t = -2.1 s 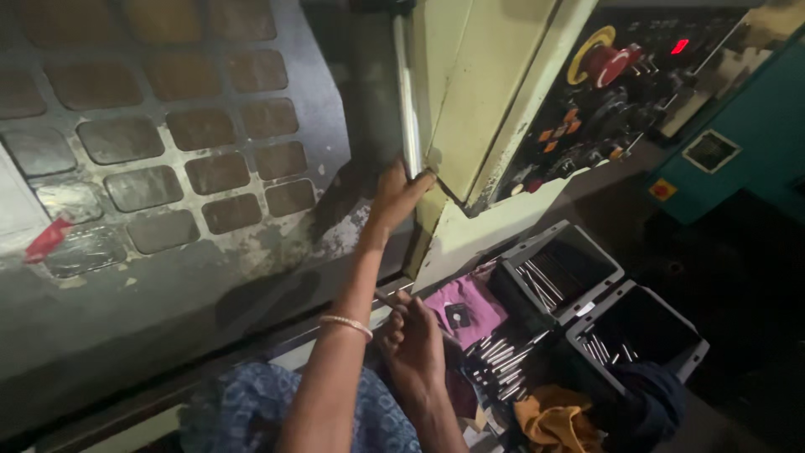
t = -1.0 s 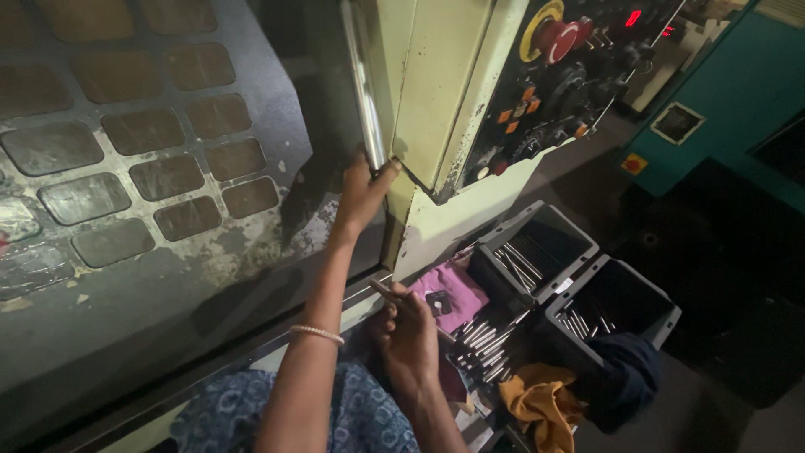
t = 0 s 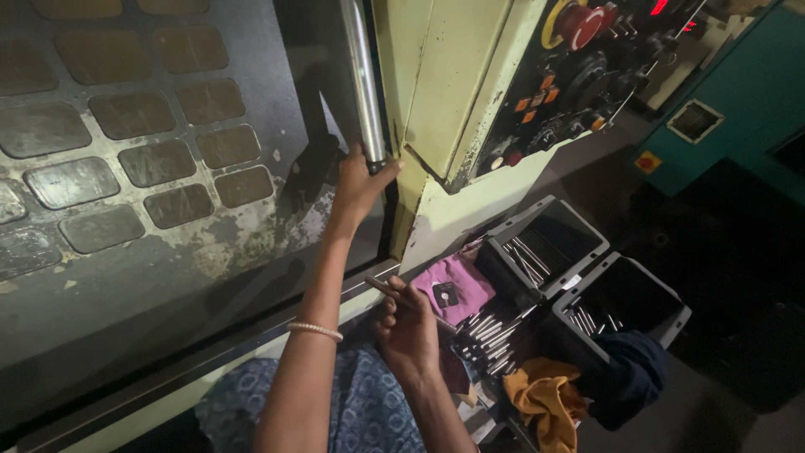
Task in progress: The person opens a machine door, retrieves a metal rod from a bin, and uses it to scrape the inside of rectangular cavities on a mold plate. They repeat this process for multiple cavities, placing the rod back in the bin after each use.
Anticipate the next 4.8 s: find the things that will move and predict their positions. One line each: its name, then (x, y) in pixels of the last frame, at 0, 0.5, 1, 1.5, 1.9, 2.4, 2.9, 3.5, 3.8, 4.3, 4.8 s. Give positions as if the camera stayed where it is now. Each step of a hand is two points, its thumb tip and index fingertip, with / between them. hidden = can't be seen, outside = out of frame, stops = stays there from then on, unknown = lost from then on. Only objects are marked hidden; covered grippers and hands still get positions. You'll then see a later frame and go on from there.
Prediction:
gray sliding machine door with window grid: (72, 182) (72, 182) (72, 182) (72, 182) (31, 186) (9, 196) outside outside outside outside outside
short steel rod: (409, 305) (408, 303) (409, 299) (410, 302) (415, 314) (411, 301) (344, 274) (137, 229) (76, 188) (117, 178) (94, 172)
short steel rod: hidden hidden hidden hidden hidden hidden hidden (50, 177) (50, 177) (117, 168) (103, 202)
left hand: (403, 162)/(378, 152) (376, 156)/(382, 154) (384, 160)/(383, 146) (392, 145)/(380, 148) (380, 151)/(362, 141) (308, 176)/(287, 158) (108, 217)/(120, 217) outside outside outside outside
right hand: (415, 290)/(395, 285) (414, 290)/(393, 285) (413, 286)/(393, 282) (415, 288)/(395, 285) (418, 296)/(397, 293) (419, 284)/(397, 279) (353, 256)/(324, 257) (153, 193)/(110, 223) (42, 150)/(47, 182) (138, 127)/(110, 136) (87, 135)/(68, 156)

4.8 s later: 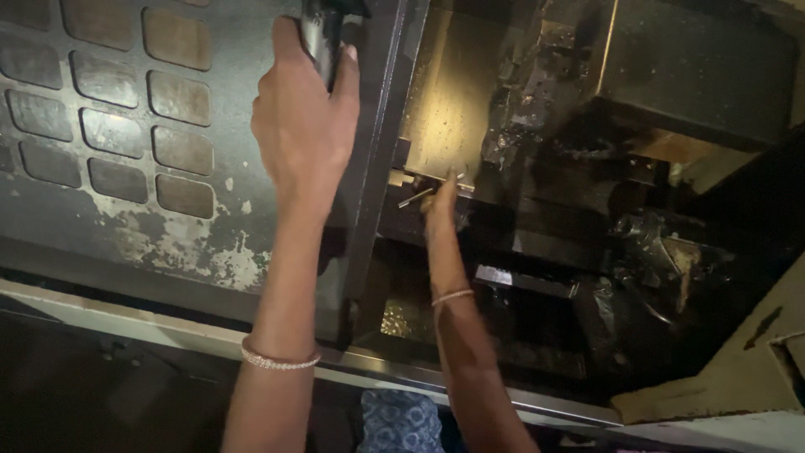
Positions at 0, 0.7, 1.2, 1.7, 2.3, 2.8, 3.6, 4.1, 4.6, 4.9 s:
gray sliding machine door with window grid: (40, 117) (41, 114) (70, 124) (122, 134) (85, 123) (49, 113) (258, 156) (362, 176) (431, 200) (454, 200)
short steel rod: (440, 181) (421, 175) (420, 173) (417, 173) (418, 173) (420, 173) hidden hidden hidden hidden
short steel rod: (419, 196) (449, 188) (455, 185) (451, 184) (451, 181) (434, 251) (547, 395) outside outside outside
left hand: (344, 50)/(300, 34) (345, 57)/(299, 33) (345, 51)/(303, 30) (340, 53)/(295, 34) (344, 59)/(299, 35) (341, 162)/(300, 106) (421, 213)/(405, 193) (604, 259)/(557, 220) (756, 308)/(707, 264) (766, 315)/(729, 264)
right hand: (456, 154)/(431, 160) (433, 168)/(445, 164) (434, 167)/(440, 164) (431, 167)/(439, 166) (432, 162)/(439, 160) (435, 221)/(434, 226) (569, 376)/(567, 375) outside outside outside

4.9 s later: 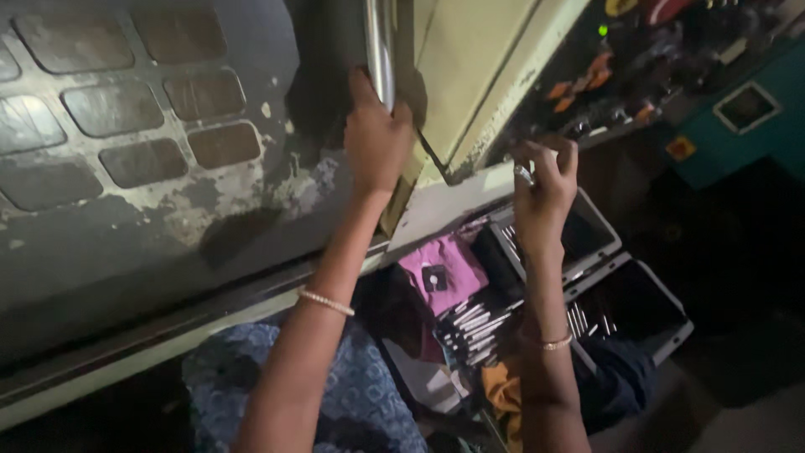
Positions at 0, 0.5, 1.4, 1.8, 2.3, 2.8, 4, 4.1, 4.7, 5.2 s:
gray sliding machine door with window grid: (23, 123) (63, 124) (26, 118) stops
short steel rod: (525, 175) (439, 334) (430, 279) (428, 279) (416, 304) (378, 304) (393, 303) (388, 306) (385, 307) (417, 294)
black U-shaped snap gauge: (434, 278) (434, 278) (405, 280) (402, 279) (372, 287) (355, 300) (366, 304) (364, 307) (367, 311) (384, 293)
left hand: (398, 99)/(356, 65) (404, 141)/(369, 106) (390, 286)/(389, 279) (397, 286)/(386, 273) (358, 264)/(369, 278) (348, 266)/(354, 293) (361, 267)/(367, 294) (365, 266)/(369, 297) (372, 276)/(370, 302) (375, 273)/(378, 289)
right hand: (522, 165)/(524, 145) (429, 289)/(439, 287) (419, 281)/(436, 267) (419, 290)/(430, 277) (437, 280)/(430, 282) (386, 313)/(387, 302) (399, 312)/(399, 317) (395, 313)/(396, 314) (393, 315)/(395, 331) (402, 303)/(408, 305)

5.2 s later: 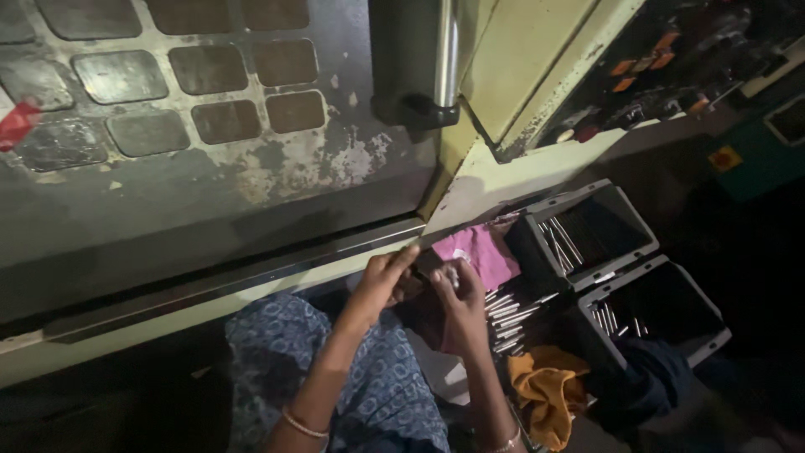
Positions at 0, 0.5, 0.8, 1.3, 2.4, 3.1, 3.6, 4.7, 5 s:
short steel rod: (452, 274) (480, 259) (545, 234) (546, 231) hidden hidden hidden hidden hidden
short steel rod: hidden hidden hidden hidden (544, 291) (453, 309) (442, 321) (409, 343) (448, 316)
black U-shaped snap gauge: (425, 264) (468, 264) stops
left hand: (414, 248)/(414, 265) (410, 271)/(414, 270) (411, 271)/(417, 271) (450, 287)/(454, 290) (440, 333)/(446, 334) (412, 325)/(411, 295) (435, 349)/(434, 313) (408, 334)/(405, 340) (363, 316)/(372, 291)
right hand: (436, 281)/(442, 284) (468, 257)/(472, 264) (533, 235)/(546, 235) (530, 214)/(529, 226) (532, 292)/(537, 286) (505, 311)/(487, 302) (455, 316)/(438, 312) (390, 361)/(392, 339) (446, 310)/(426, 324)

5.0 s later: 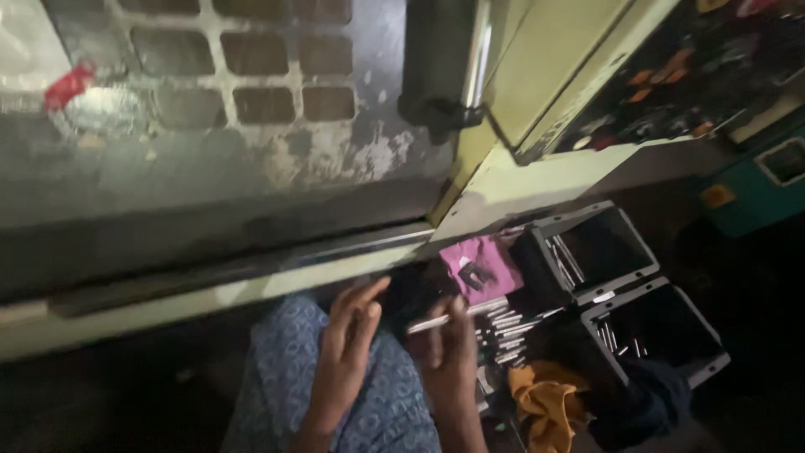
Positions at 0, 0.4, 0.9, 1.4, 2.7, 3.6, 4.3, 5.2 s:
short steel rod: (457, 315) (406, 320) (442, 316) (451, 317) (429, 315) (420, 316) (415, 305) (444, 205)
left hand: (373, 307)/(383, 284) (400, 326)/(394, 283) (356, 309)/(387, 286) (404, 327)/(384, 285) (357, 291)/(368, 285) (371, 313)/(374, 326) (362, 298)/(370, 311) (329, 102)/(304, 57)
right hand: (455, 309)/(434, 321) (419, 292)/(410, 303) (442, 306)/(418, 304) (444, 304)/(426, 299) (428, 294)/(405, 281) (419, 297)/(404, 307) (417, 286)/(401, 299) (441, 184)/(444, 162)

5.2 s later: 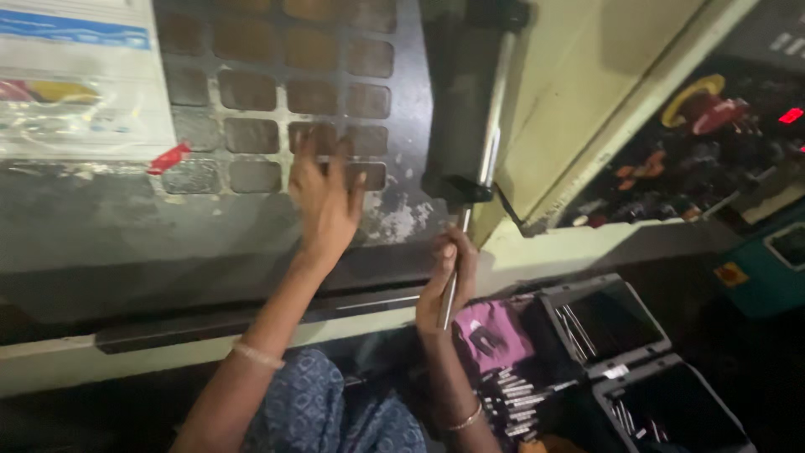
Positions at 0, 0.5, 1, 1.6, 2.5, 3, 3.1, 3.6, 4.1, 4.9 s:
short steel rod: (454, 268) (402, 199) stops
left hand: (359, 175)/(343, 140) (369, 172)/(358, 132) (368, 170)/(355, 130) (368, 171)/(358, 132) (366, 169)/(355, 132) (370, 175)/(368, 140) (372, 174)/(371, 138) (367, 187)/(379, 150) (371, 181)/(368, 148) (385, 185)/(366, 134)
right hand: (453, 250)/(455, 230) (392, 184)/(405, 162) (391, 186)/(401, 163) (391, 186)/(402, 162) (390, 186)/(396, 162) stops

